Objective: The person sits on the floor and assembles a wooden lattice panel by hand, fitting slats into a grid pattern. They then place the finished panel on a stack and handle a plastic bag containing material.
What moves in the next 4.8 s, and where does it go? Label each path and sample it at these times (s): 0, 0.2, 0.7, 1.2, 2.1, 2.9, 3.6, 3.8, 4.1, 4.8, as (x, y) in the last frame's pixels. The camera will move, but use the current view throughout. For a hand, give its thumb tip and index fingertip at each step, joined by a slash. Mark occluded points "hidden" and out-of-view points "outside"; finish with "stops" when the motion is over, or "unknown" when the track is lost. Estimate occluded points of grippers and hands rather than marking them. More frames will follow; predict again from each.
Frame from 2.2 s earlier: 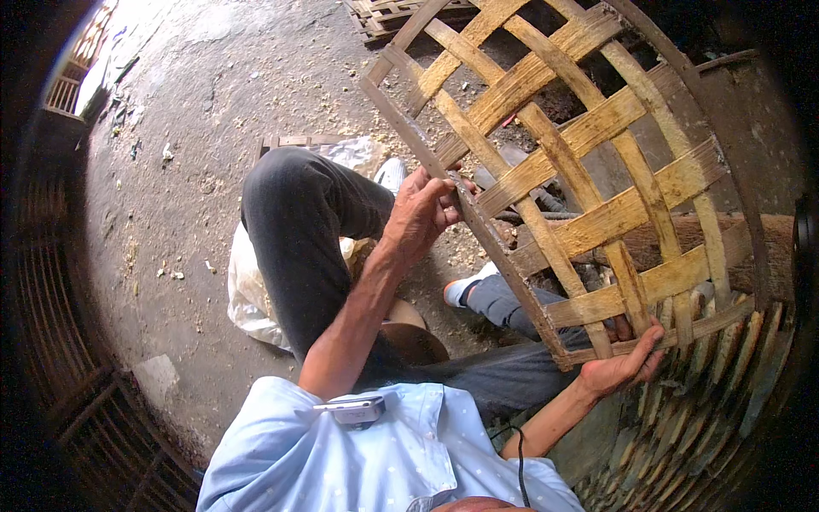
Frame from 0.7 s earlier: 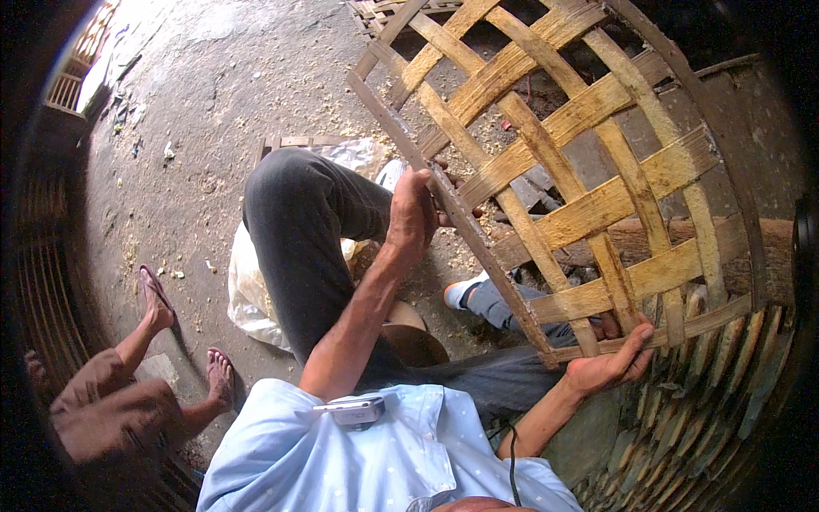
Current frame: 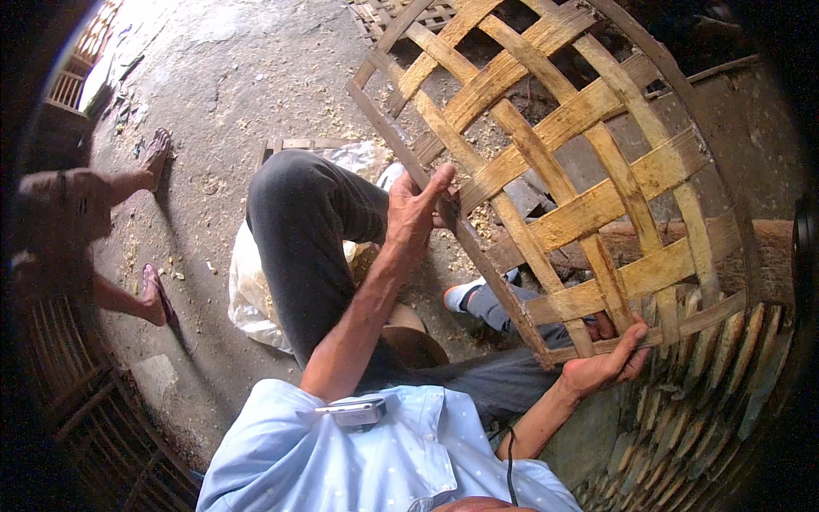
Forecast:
woven bamboo lattice panel: (561, 166) (557, 162) (549, 163) (547, 164) (555, 166) (553, 165) (545, 168) (543, 165) (545, 165) (568, 174)
left hand: (441, 171)/(449, 172) (424, 162)/(432, 158) (405, 157)/(415, 159) (399, 152)/(414, 156) (391, 150)/(395, 149) (386, 145)/(389, 158) (360, 147)/(390, 167) (359, 142)/(393, 159) (359, 139)/(389, 151) (385, 145)/(388, 137)
right hand: (643, 327)/(632, 313) (643, 326)/(634, 312) (652, 330)/(643, 314) (653, 331)/(642, 318) (653, 333)/(646, 318) (656, 331)/(646, 316) (656, 335)/(644, 321) (656, 335)/(643, 321) (660, 333)/(650, 321) (679, 350)/(673, 337)

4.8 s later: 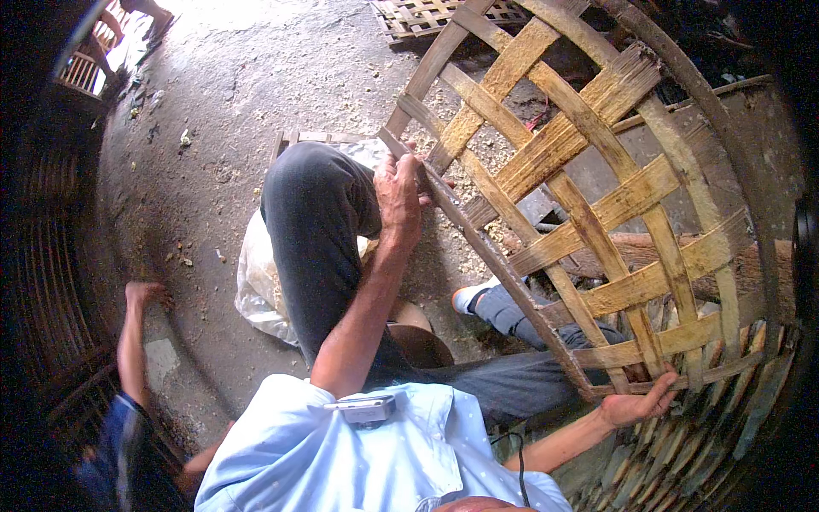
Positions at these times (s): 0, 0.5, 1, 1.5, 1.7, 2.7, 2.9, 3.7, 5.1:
woven bamboo lattice panel: (591, 202) (593, 202) (593, 198) (596, 188) (590, 189) (595, 193) (595, 186) (578, 188) (573, 186)
left hand: (410, 155)/(413, 144) (413, 155)/(420, 150) (393, 146)/(424, 142) (471, 185)/(468, 170) (463, 182)/(461, 177) (485, 198)/(481, 179) (475, 193)/(478, 191) (449, 179)/(455, 184) (427, 174)/(437, 178)
right hand: (676, 378)/(672, 364) (678, 378)/(677, 364) (676, 376)/(676, 362) (669, 365)/(665, 351) (666, 366)/(661, 354) (659, 363)/(656, 350) (654, 364)/(651, 349) (645, 355)/(632, 342) (645, 354)/(637, 343)

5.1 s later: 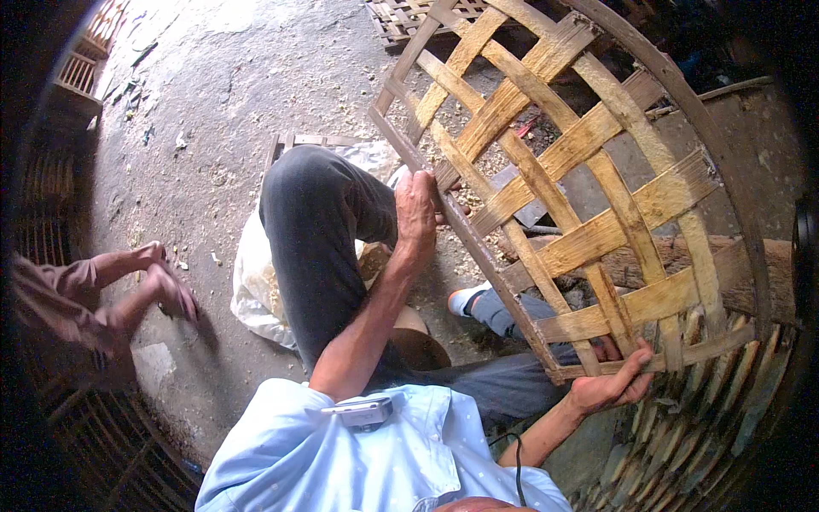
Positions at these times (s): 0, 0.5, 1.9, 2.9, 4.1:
woven bamboo lattice panel: (572, 182) (574, 177) (586, 185) (596, 185) (596, 193)
left hand: (425, 170)/(435, 175) (418, 159)/(432, 168) (451, 183)/(466, 198) (505, 237)/(506, 225) (526, 286)/(526, 256)
right hand: (646, 349)/(637, 339) (653, 353)/(645, 340) (638, 335)/(628, 324) (641, 338)/(633, 324) (639, 330)/(632, 319)

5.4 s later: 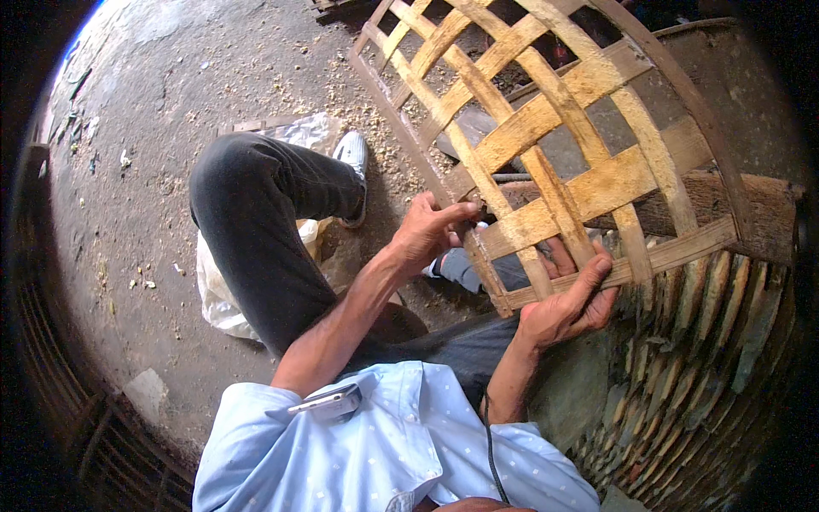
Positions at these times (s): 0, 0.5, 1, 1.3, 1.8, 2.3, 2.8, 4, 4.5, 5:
woven bamboo lattice panel: (540, 115) (547, 121) (545, 120) (538, 121) (542, 125) (542, 123) (527, 116) (523, 112) (531, 128) (530, 133)
left hand: (471, 206)/(481, 199) (492, 244)/(490, 229) (467, 216)/(483, 215) (461, 199)/(478, 209) (474, 198)/(483, 205) (469, 195)/(478, 203) (446, 175)/(457, 183) (462, 190)/(462, 189) (458, 188)/(469, 200) (462, 196)/(476, 202)

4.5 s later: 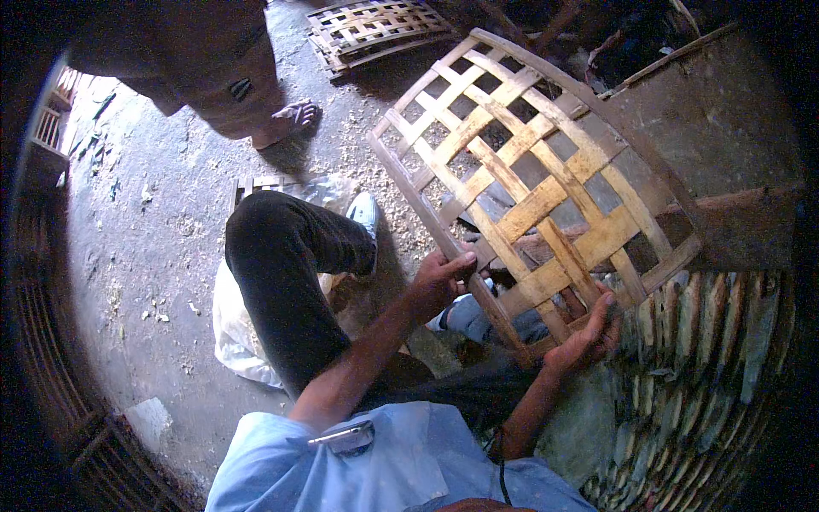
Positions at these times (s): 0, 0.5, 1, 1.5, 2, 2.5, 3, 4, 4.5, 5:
right hand: (612, 293)/(603, 288) (608, 294)/(605, 286) (614, 298)/(606, 287) (613, 297)/(602, 285) (612, 296)/(604, 285) (613, 297)/(599, 289) (603, 306)/(592, 292) (613, 293)/(602, 279) (609, 290)/(594, 279) (608, 289)/(595, 278)

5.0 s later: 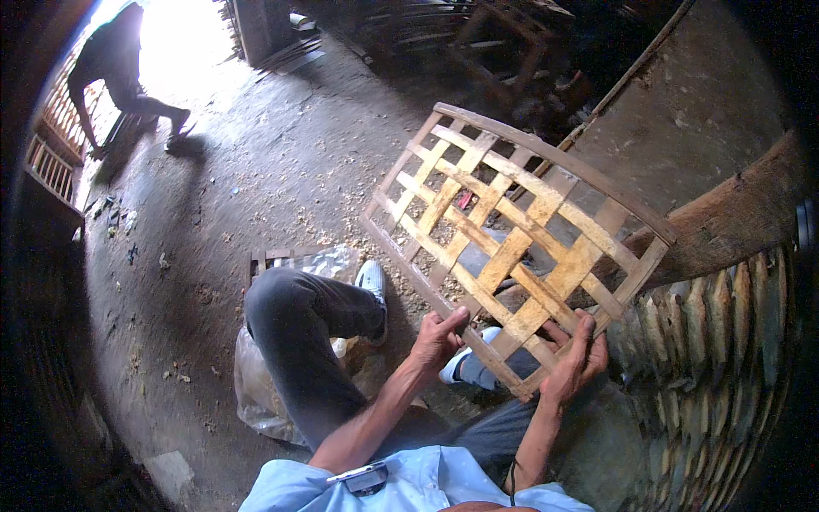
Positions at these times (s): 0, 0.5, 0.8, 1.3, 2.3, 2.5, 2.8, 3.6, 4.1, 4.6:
woven bamboo lattice panel: (512, 243) (507, 241) (508, 236) (504, 235) (505, 234) (507, 232) (504, 236) (488, 281) (478, 258) (452, 225)
left hand: (463, 307)/(467, 309) (466, 309)/(469, 311) (461, 305)/(468, 304) (469, 312)/(474, 311) (475, 318)/(478, 318) (476, 318)/(481, 315) (467, 307)/(474, 308) (443, 275)/(411, 237) (395, 242)/(401, 232) (312, 208)/(338, 227)
right hand: (591, 317)/(580, 310) (594, 313)/(583, 306) (596, 314)/(586, 307) (594, 316)/(584, 308) (593, 316)/(583, 310) (591, 317)/(581, 309) (589, 317)/(579, 310) (561, 311)/(567, 303) (637, 292)/(661, 254) (583, 336)/(614, 312)

